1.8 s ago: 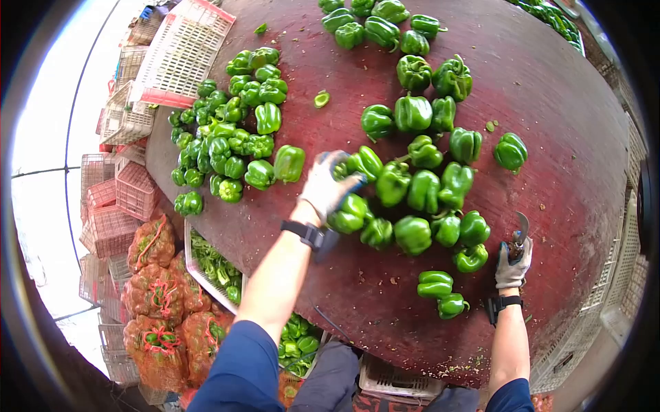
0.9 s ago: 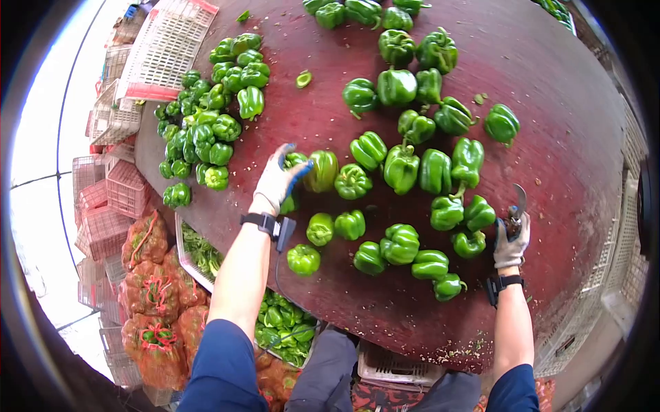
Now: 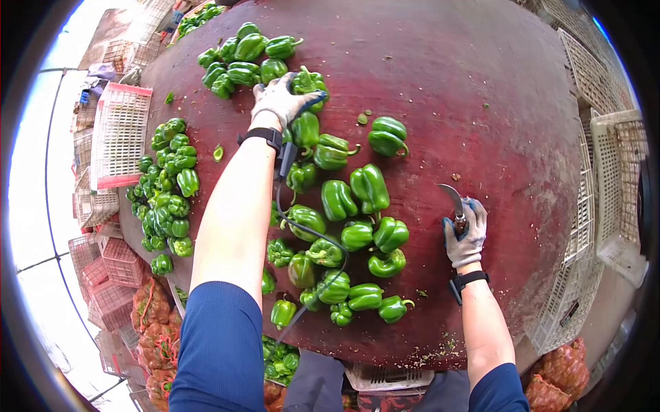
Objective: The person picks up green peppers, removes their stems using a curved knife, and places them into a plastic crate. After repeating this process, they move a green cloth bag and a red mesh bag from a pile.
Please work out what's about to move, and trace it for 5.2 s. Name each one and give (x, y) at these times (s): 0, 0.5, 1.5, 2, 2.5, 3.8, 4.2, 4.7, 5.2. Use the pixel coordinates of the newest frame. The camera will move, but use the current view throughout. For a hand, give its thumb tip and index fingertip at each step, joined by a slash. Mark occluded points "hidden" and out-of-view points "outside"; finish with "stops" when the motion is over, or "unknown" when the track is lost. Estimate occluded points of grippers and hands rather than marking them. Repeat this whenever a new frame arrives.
curved knife: (456, 206) (456, 204) (459, 197) (499, 221) (444, 396) (430, 381) (422, 371) (428, 382) (434, 389)
large green pepper: (309, 89) (311, 120) (361, 254) (369, 258) (418, 394) (413, 375) (413, 368) (400, 370) (415, 392)
long green pepper: (369, 187) (369, 187) (409, 210) stops
left hand: (320, 97)/(290, 73) (309, 127)/(302, 114) (353, 272)/(352, 234) (370, 279)/(365, 244) (409, 398)/(420, 391) (415, 383)/(409, 371) (413, 374)/(404, 366) (393, 375)/(398, 367) (405, 397)/(415, 389)
right hand: (448, 221)/(462, 204) (448, 221)/(461, 205) (447, 220)/(462, 205) (479, 241)/(484, 229) (431, 405)/(440, 387) (424, 391)/(431, 381) (417, 380)/(423, 373) (419, 391)/(425, 386) (415, 403)/(425, 385)

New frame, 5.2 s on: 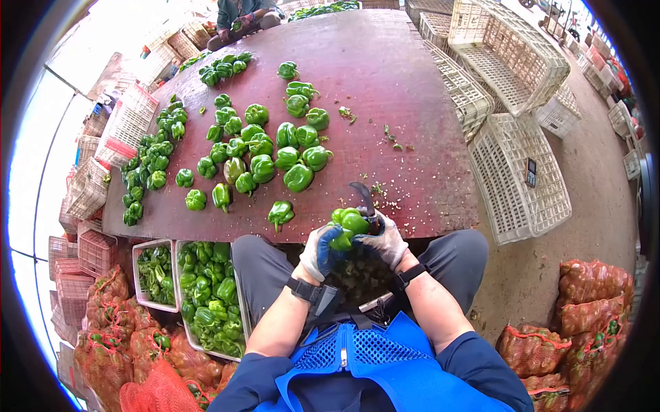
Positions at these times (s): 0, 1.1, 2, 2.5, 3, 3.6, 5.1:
curved knife: (367, 204) hidden (371, 199) (374, 210) (365, 204) (344, 220) (347, 204)
large green pepper: (349, 226) (347, 233) (351, 233) (337, 237) (278, 234) (133, 278) hidden
olive-green pepper: (234, 170) (234, 170) (234, 170) (234, 170) (234, 170) (234, 170) (271, 175)
left hand: (336, 231)/(348, 224) (343, 234)/(347, 214) (353, 240)/(345, 222) (331, 233)/(334, 222) (270, 236)/(272, 217) (124, 292)/(128, 279) (276, 189)/(261, 170)
right hand: (354, 239)/(355, 210) (365, 227)/(356, 229) (362, 230)/(359, 214) (360, 239)/(358, 212) (358, 239)/(353, 220) (348, 254)/(342, 236) (348, 224)/(346, 220)

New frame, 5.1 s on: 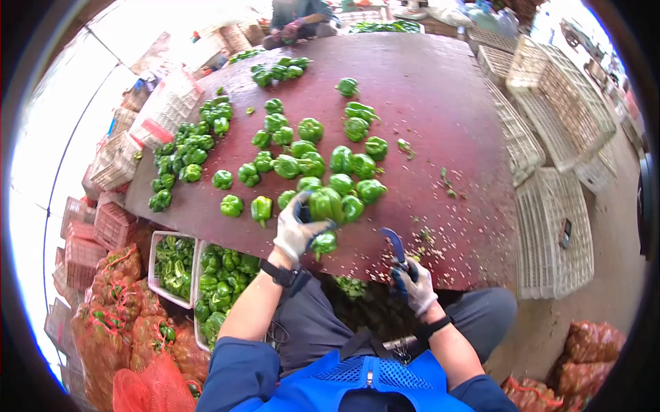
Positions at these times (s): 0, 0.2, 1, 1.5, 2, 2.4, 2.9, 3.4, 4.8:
curved knife: (398, 250) (402, 251) (396, 271) (412, 251) (423, 250) (419, 251) (422, 253) (419, 258) (405, 251)
olive-green pepper: (325, 205) (376, 244) (379, 244) (396, 261) (396, 269) (394, 266) (396, 274) (387, 283) hidden
left hand: (329, 223)/(315, 198) (378, 263)/(364, 231) (378, 253)/(369, 241) (394, 271)/(393, 257) (394, 276)/(399, 265) (395, 285)/(392, 264) (401, 288)/(397, 260) (384, 284)/(397, 274) (169, 121)/(180, 123)
right hand: (395, 271)/(394, 265) (398, 273)/(401, 263) (397, 288)/(402, 280) (398, 282)/(402, 264) (410, 281)/(404, 269) (410, 273)/(405, 270) (407, 281)/(411, 261) (406, 289)/(405, 269) (399, 269)/(402, 269)

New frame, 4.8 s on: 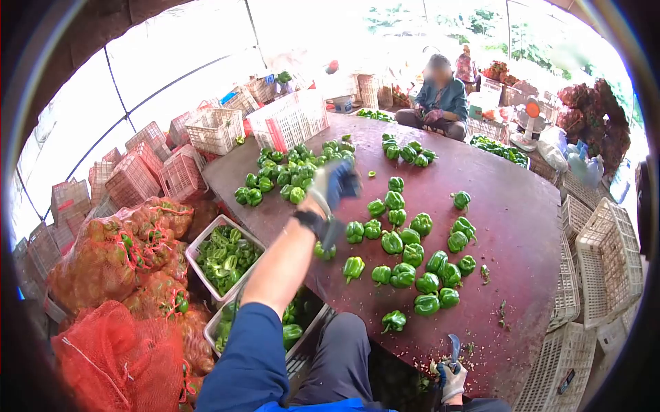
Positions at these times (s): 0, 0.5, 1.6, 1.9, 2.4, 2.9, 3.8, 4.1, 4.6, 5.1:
curved knife: (454, 353) (429, 368) (433, 358) (432, 361) (436, 368) (466, 357) (463, 354) (470, 353) (467, 354) (460, 353)
small green pepper: (394, 321) (394, 321) (422, 352) (423, 353) (420, 345) (441, 369) (444, 367) (449, 368) (447, 367) (444, 365)
left hand: (346, 159)/(353, 166) (391, 305)/(388, 292) (424, 362)/(422, 345) (423, 361)/(420, 343) (419, 347)/(416, 337) (439, 370)/(442, 360) (441, 378)/(443, 357) (439, 383)/(450, 356) (447, 375)/(450, 354) (444, 366)/(447, 353)
right hand: (442, 365)/(444, 366) (425, 381)/(429, 380) (425, 371)/(427, 370) (423, 374)/(427, 374) (425, 383)/(429, 384) (441, 378)/(446, 368) (443, 373)/(443, 366) (445, 374)/(445, 365) (444, 372)/(444, 363) (436, 370)/(434, 363)

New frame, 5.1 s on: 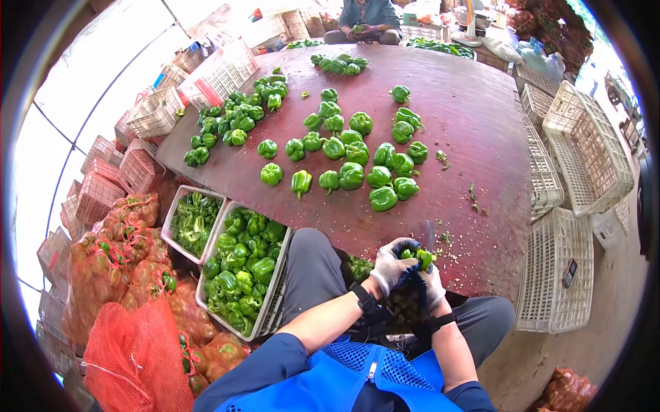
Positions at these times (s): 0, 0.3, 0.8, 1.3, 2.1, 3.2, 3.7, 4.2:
curved knife: (430, 242) (430, 243) (415, 259) (403, 249) (388, 272) (409, 241) (411, 247) (406, 254)
small green pepper: (417, 259) (414, 255) (389, 242) (239, 244) hidden hidden hidden hidden
light green pepper: (301, 182) (301, 182) (301, 182) (301, 182) (301, 182) (343, 203) (394, 243) (382, 234)
left hand: (416, 260)/(415, 245) (412, 256)/(412, 242) (386, 236)/(385, 230) (235, 241)/(231, 236) (223, 210)/(225, 211) (341, 216)/(334, 196) (394, 258)/(386, 235) (381, 241)/(376, 230)
right hand: (407, 265)/(404, 258) (401, 266)/(400, 257) (400, 272)/(401, 250) (394, 274)/(395, 260) (387, 292)/(386, 286) (406, 257)/(403, 252) (406, 260)/(408, 264) (401, 274)/(403, 275)

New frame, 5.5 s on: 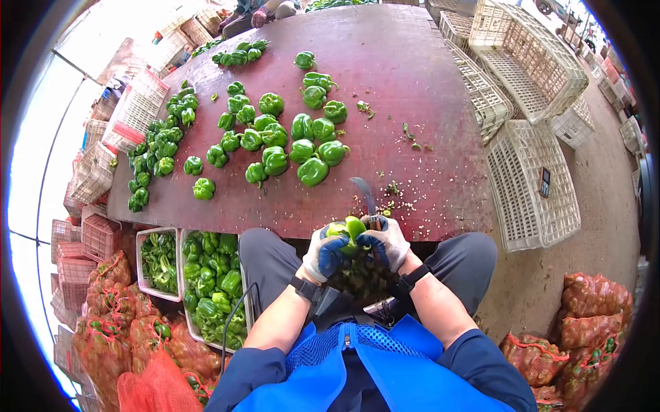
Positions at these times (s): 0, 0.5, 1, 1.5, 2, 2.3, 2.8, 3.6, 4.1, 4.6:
curved knife: (368, 200) (371, 198) (374, 197) (361, 208) (361, 205) (345, 230) (335, 252) (340, 252) (340, 212) (350, 218)
light green pepper: (346, 233) (344, 229) (351, 223) (342, 239) (317, 230) (225, 232) hidden hidden hidden hidden
round light green pepper: (203, 188) (203, 188) (203, 188) (203, 188) (203, 188) (203, 188) (203, 188) (203, 189) (264, 199) (335, 219)
left hand: (343, 240)/(354, 230) (344, 236)/(348, 222) (354, 240)/(347, 214) (339, 234)/(348, 226) (311, 225)/(317, 212) (211, 231)/(219, 220) (154, 257)/(161, 257) (209, 192)/(192, 188) (245, 192)/(261, 191) (332, 215)/(334, 214)
right hand: (360, 235)/(358, 226) (358, 230)/(359, 219) (360, 229)/(366, 212) (354, 242)/(356, 216) (350, 236)/(355, 227) (349, 258)/(348, 248) (347, 270)/(343, 263) (352, 269)/(351, 260) (343, 232)/(339, 223) (352, 230)/(353, 231)

